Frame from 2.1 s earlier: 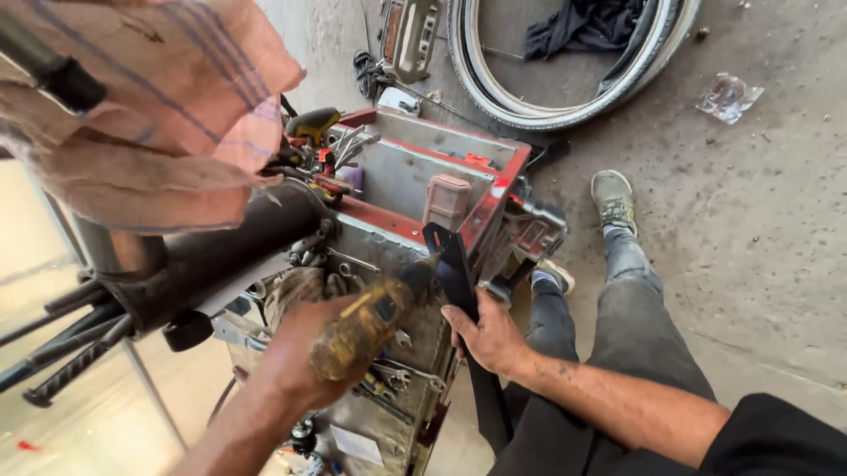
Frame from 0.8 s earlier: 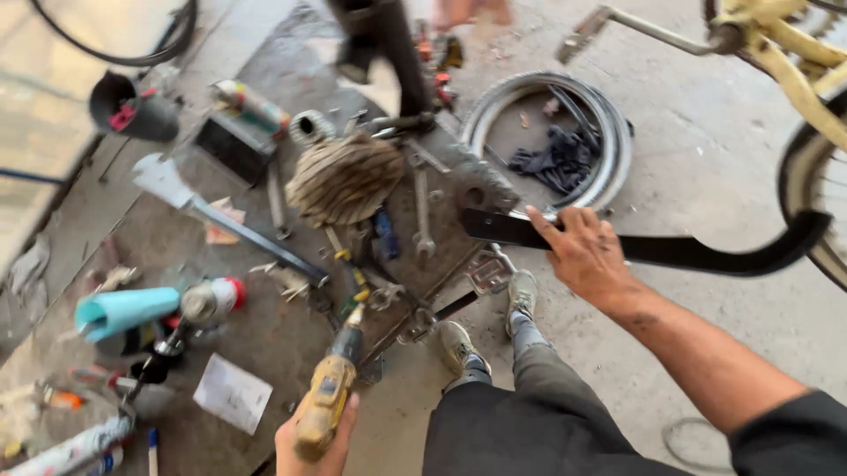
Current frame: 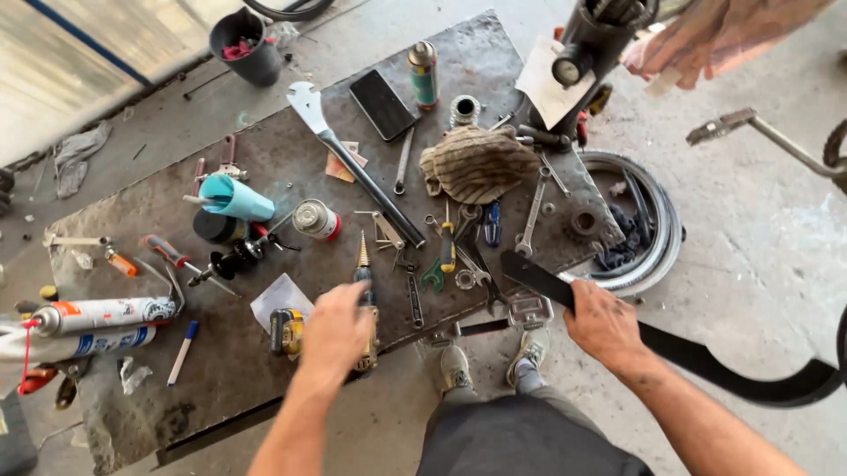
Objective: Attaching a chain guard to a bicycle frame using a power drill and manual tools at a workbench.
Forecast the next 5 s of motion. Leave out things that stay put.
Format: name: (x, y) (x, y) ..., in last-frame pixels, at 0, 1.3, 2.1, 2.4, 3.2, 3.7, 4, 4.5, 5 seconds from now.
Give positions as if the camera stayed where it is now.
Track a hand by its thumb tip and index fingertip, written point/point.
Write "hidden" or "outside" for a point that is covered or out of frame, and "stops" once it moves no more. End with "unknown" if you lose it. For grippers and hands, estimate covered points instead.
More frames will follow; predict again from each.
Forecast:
yellow cordless drill: (360, 324) (343, 318) stops
black chain guard: (662, 344) (663, 304) (657, 298) (654, 299) (654, 301) (638, 302) (644, 300) (635, 311) (628, 407)
yellow and black screwdriver: (447, 241) (519, 258) (513, 260) (506, 262) (466, 275) (467, 275) (465, 287) (449, 275) (436, 265)
left hand: (367, 313)/(368, 285) (535, 262)/(530, 244) (531, 264)/(529, 243) (506, 258)/(503, 261) (496, 278)/(483, 284) (476, 271)/(469, 306) (528, 228)/(518, 247) (470, 226)/(469, 264) (527, 302)/(520, 274)
right hand: (563, 311)/(575, 295) (555, 295)/(547, 282) (560, 289)/(548, 293) (554, 289)/(549, 287) (553, 283)/(550, 283) (554, 287)/(549, 289) (548, 286)/(544, 286) (555, 293)/(552, 292) (593, 369)/(566, 381)

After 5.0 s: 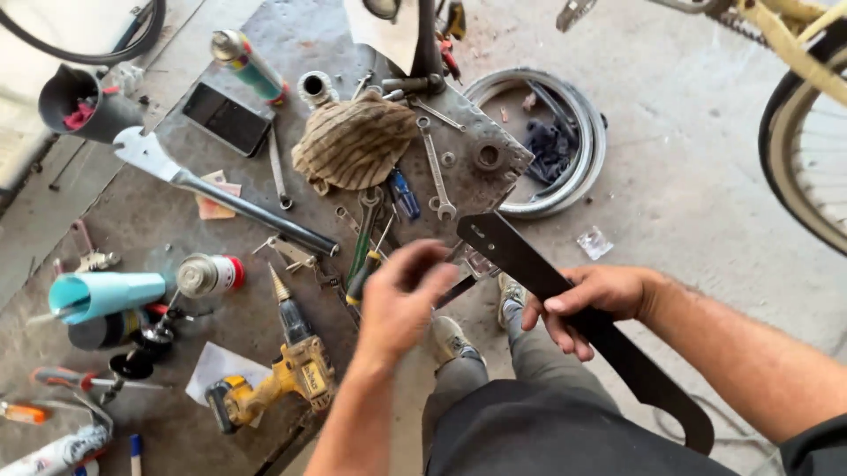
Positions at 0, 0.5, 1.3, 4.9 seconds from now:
black chain guard: (596, 328) (637, 361) (559, 301) (537, 181)
left hand: (456, 272)/(440, 245) (422, 250)/(441, 248) (452, 428)/(468, 427) unknown
right hand: (550, 307)/(531, 327) (571, 336)/(556, 354) (672, 206)/(625, 213) (521, 165)/(526, 154)

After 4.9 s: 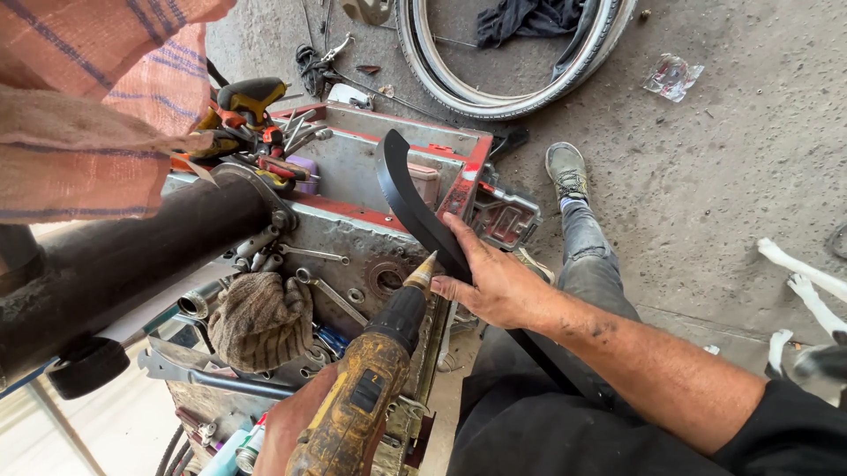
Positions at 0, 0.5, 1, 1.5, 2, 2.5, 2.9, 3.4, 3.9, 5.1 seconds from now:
yellow cordless drill: hidden hidden (384, 394) (366, 365) (358, 357) (356, 353) (354, 348) (349, 350) (346, 336) (363, 329)
right hand: (432, 282)/(448, 214) (430, 283)/(447, 215) (433, 284)/(444, 214) (429, 304)/(445, 213) (433, 321)/(447, 212) (440, 313)/(447, 212) (443, 308)/(447, 212) (452, 299)/(447, 211) (454, 296)/(445, 216) (455, 293)/(445, 214)

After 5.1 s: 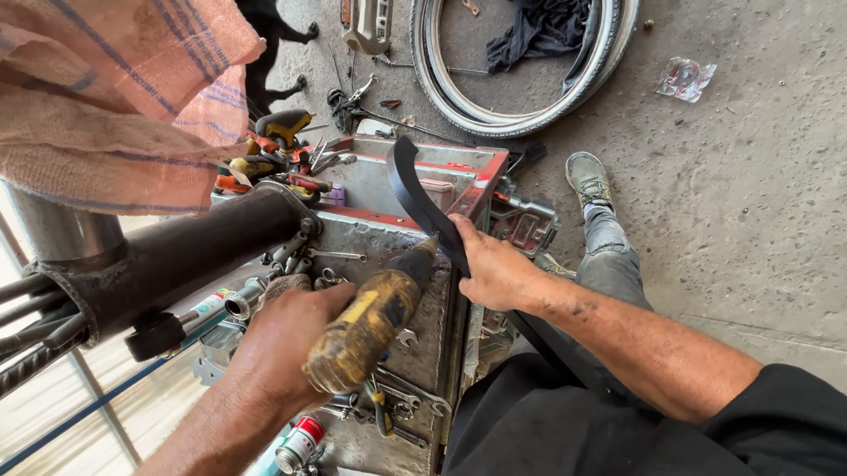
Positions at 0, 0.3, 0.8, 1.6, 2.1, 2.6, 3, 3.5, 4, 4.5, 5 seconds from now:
yellow cordless drill: (377, 312) (351, 307) (366, 311) (342, 301) (394, 343) (312, 401) (363, 445) (371, 462) (370, 445) (355, 416) (358, 404)
black chain guard: (470, 267) (469, 267) (467, 266) (467, 267) (467, 262) (473, 263) (620, 181) (766, 318) (506, 265) (492, 266) (485, 269)
left hand: (356, 350)/(347, 335) (359, 335)/(362, 324) (348, 354)/(359, 325) (365, 330)/(356, 323) (372, 366)/(373, 360) (350, 424)/(340, 377) (387, 457)/(363, 434) outside/(394, 465) (402, 467)/(394, 447) (389, 434)/(380, 416) (388, 427)/(380, 403)
right hand: (466, 283)/(453, 212) (464, 282)/(452, 212) (467, 281)/(452, 210) (465, 281)/(451, 211) (466, 281)/(452, 211) (463, 267)/(445, 203) (617, 218)/(629, 158) (788, 356)/(754, 310) (497, 285)/(495, 251) (482, 288)/(475, 248) (479, 279)/(482, 261)

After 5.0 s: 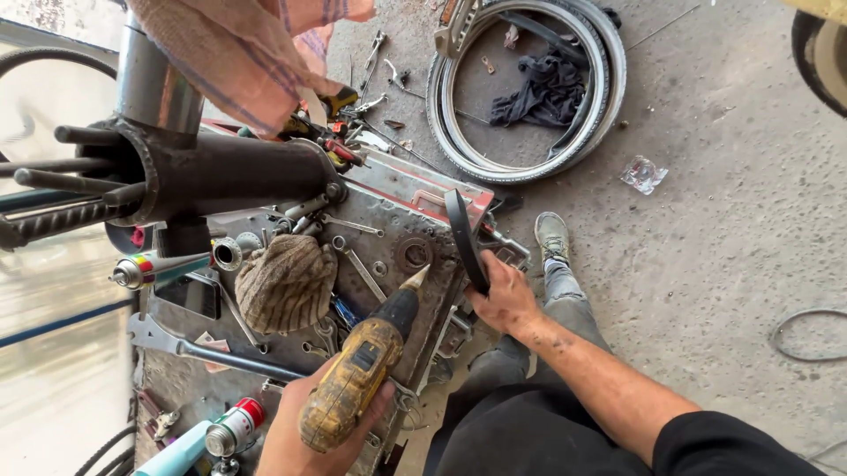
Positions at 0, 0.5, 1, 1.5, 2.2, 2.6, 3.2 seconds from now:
yellow cordless drill: (360, 364) (374, 332) (361, 317) (371, 312) (380, 247) (378, 237) (383, 239)
black chain guard: (479, 278) (477, 273) (503, 275) (474, 267) (467, 256) (465, 259) (463, 264)
left hand: (390, 388)/(379, 368) (388, 364)/(376, 340) (385, 350)/(379, 335) (394, 348)/(385, 335) (397, 282)/(388, 277) (396, 266)/(390, 265) (390, 265)/(388, 259)
right hand: (472, 286)/(478, 270) (471, 282)/(472, 238) (479, 279)/(486, 261) (462, 276)/(476, 264) (462, 276)/(473, 261) (458, 278)/(473, 245) (457, 285)/(472, 251)

